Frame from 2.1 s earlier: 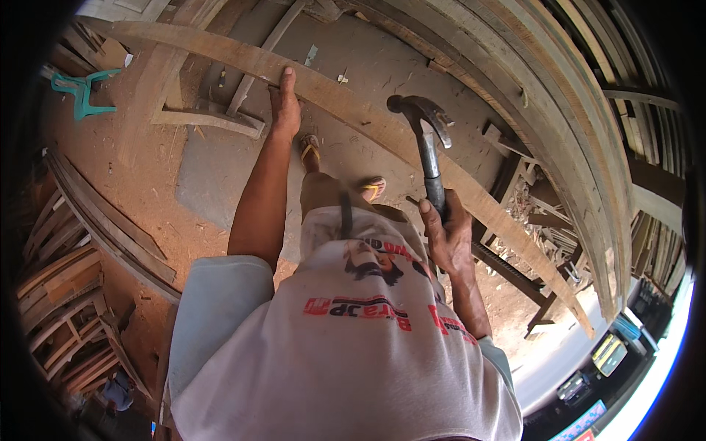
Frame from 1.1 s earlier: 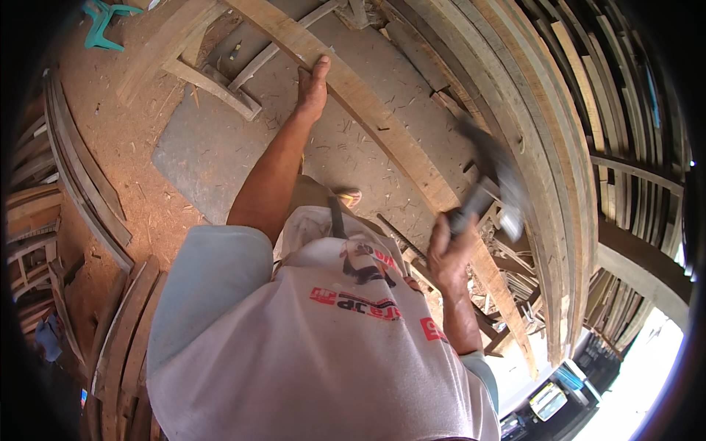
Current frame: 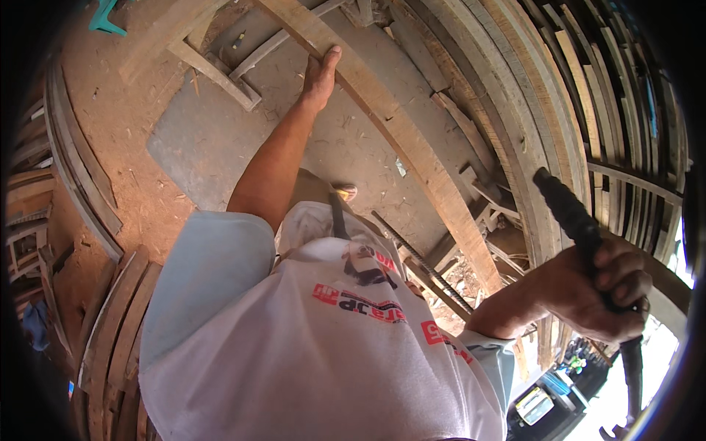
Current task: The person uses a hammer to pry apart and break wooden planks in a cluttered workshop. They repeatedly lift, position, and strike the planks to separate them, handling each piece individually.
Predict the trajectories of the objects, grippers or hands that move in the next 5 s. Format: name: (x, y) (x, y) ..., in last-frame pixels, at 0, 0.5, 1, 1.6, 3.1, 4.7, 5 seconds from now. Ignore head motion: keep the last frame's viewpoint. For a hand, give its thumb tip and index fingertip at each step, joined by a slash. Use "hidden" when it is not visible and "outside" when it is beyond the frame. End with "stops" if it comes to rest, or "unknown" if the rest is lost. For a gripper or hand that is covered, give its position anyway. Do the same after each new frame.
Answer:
claw hammer with black handle: (629, 336) (627, 245) (448, 170) (413, 170) (542, 356) outside outside
long wooden plank: (386, 112) (376, 113) (369, 108) (373, 97) (254, 89) (426, 164) (439, 136)
left hand: (340, 50)/(326, 47) (332, 48)/(320, 48) (339, 55)/(327, 55) (334, 54)/(327, 59) (217, 201)/(215, 210) outside outside
right hand: (640, 291)/(616, 282) (584, 229)/(573, 208) (429, 193)/(435, 205) (401, 188)/(405, 201) outside unknown

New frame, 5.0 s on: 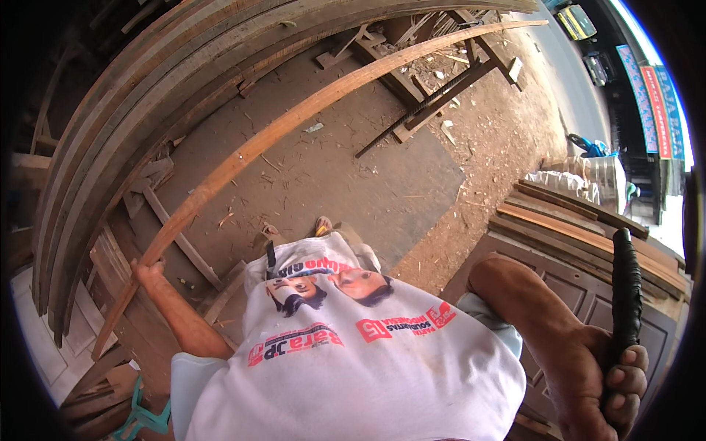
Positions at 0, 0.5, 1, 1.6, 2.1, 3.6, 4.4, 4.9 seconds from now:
claw hammer with black handle: (627, 320) (605, 327) (609, 252) (599, 219) (585, 338) (95, 340) (111, 331) (112, 342)
long wooden plank: (276, 130) (281, 137) (228, 207) (235, 214) (324, 135) (165, 291) (168, 284) (173, 270)
left hand: (132, 258)/(143, 259) (137, 264)/(146, 261) (195, 235)/(198, 223) (158, 312)/(174, 297) (142, 317)/(151, 307) (150, 284)/(152, 274) (151, 279)/(152, 270) (155, 271)/(159, 263)

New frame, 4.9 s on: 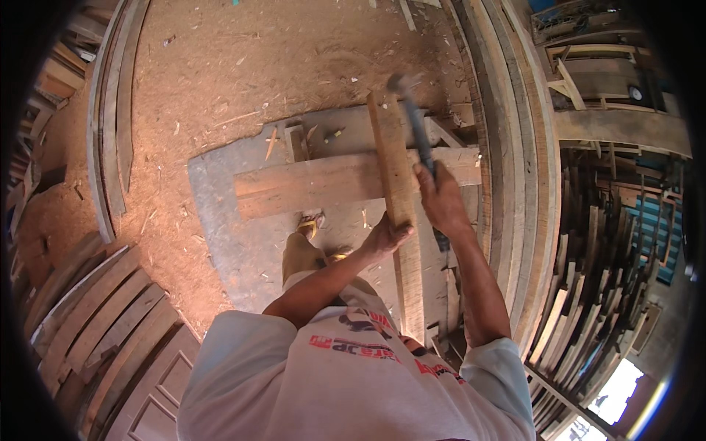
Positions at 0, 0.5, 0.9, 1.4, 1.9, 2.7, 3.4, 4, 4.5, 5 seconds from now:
claw hammer with black handle: (422, 146) (571, 162) (450, 148) (427, 176) (424, 190) (392, 297) (376, 356) (378, 385) (349, 398) (350, 399)
long wooden plank: (409, 281) (408, 276) (408, 280) (408, 280) (408, 275) (412, 314) (402, 346) (417, 395) (411, 397) (407, 389)
left hand: (410, 228)/(404, 210) (414, 233)/(404, 211) (411, 226)/(405, 208) (410, 231)/(404, 213) (392, 239)/(382, 234) (375, 84)/(362, 80) (413, 127)/(404, 103) (425, 351)/(440, 340) (397, 381)/(422, 373) (399, 377)/(417, 371)
right hand: (428, 161)/(429, 171) (511, 170)/(489, 150) (436, 172)/(432, 188) (418, 191)/(419, 206) (418, 207)/(423, 223) (378, 318)/(383, 320) (362, 365)/(355, 364) (366, 389)/(359, 384) (344, 395)/(334, 392) (344, 397)/(334, 393)

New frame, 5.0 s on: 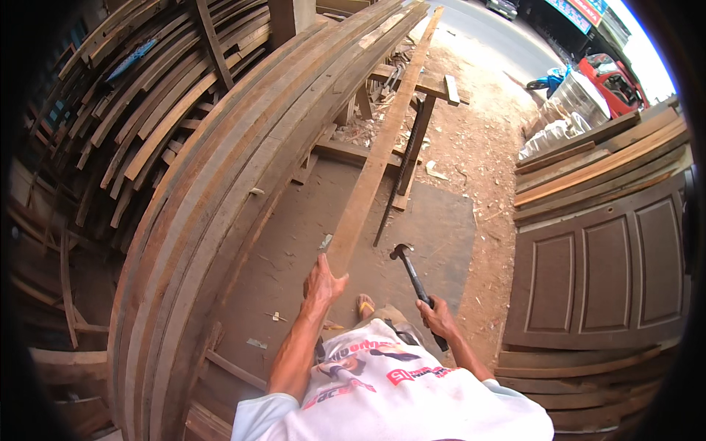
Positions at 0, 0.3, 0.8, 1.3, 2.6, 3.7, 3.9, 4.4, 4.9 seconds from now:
claw hammer with black handle: (417, 284) (408, 283) (398, 287) (400, 287) (439, 288) (452, 203) (463, 158) (491, 70) (451, 45)
long wooden plank: (353, 218) (349, 218) (337, 237) (340, 222) (358, 189) (350, 220) (358, 202) (369, 161) (372, 161)
left hand: (346, 276)/(322, 256) (331, 304)/(307, 282) (294, 385)/(269, 364) (289, 346)/(263, 323) (361, 242)/(344, 226) (332, 302)/(305, 277) (348, 237)/(317, 216) (385, 161)/(358, 152) (387, 160)/(365, 155)
right hand: (418, 302)/(424, 309) (413, 299)/(418, 304) (402, 301)/(410, 307) (406, 299)/(413, 303) (436, 294)/(440, 306) (450, 215)/(451, 224) (455, 167)/(456, 176) (477, 67)/(472, 72) (440, 41)/(439, 48)

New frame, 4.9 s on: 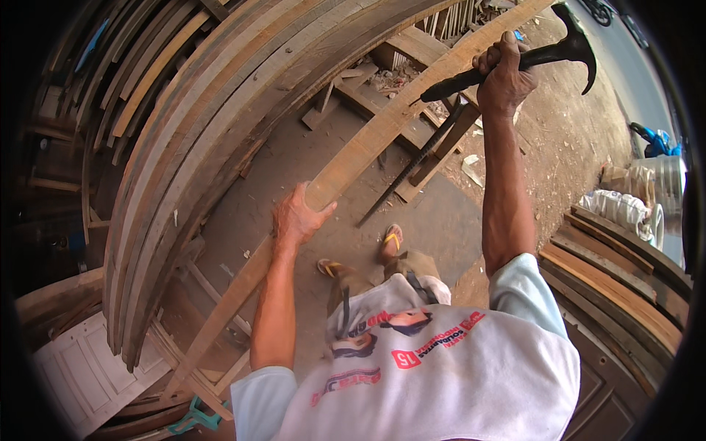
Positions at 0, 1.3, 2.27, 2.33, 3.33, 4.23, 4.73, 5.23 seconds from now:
claw hammer with black handle: (532, 57) (523, 60) (415, 32) (405, 35) (454, 150) (671, 171) (606, 86) (477, 141)
right hand: (509, 37)/(501, 51) (512, 34)/(504, 48) (392, 45)/(405, 58) (364, 58)/(370, 45) (440, 149)/(447, 154) (663, 199)/(622, 123) (594, 142)/(554, 125) (483, 159)/(486, 172)

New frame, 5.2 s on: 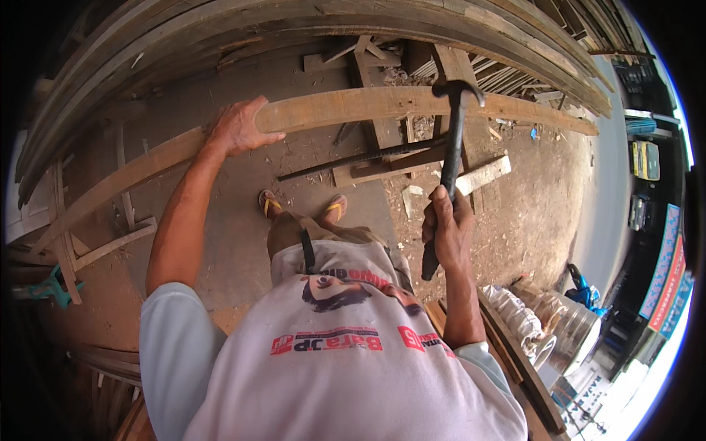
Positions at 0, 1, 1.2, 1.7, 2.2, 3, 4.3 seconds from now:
claw hammer with black handle: (450, 168) (395, 222) (376, 241) hidden hidden hidden hidden
long wooden plank: (276, 116) (199, 147) (219, 140) (300, 107) (252, 131) (314, 115) (171, 159)
left hand: (278, 138)/(262, 109) (288, 145)/(275, 108) (309, 134)/(312, 87) (286, 126)/(302, 94) (185, 167)/(209, 144) (293, 138)/(307, 101) (245, 150)/(260, 124)
right hand: (446, 186)/(438, 200) (393, 239)/(405, 239) (373, 260)/(386, 263) (308, 288)/(312, 295) (295, 280)/(298, 288) (311, 241)/(316, 248) (330, 211)/(339, 211)

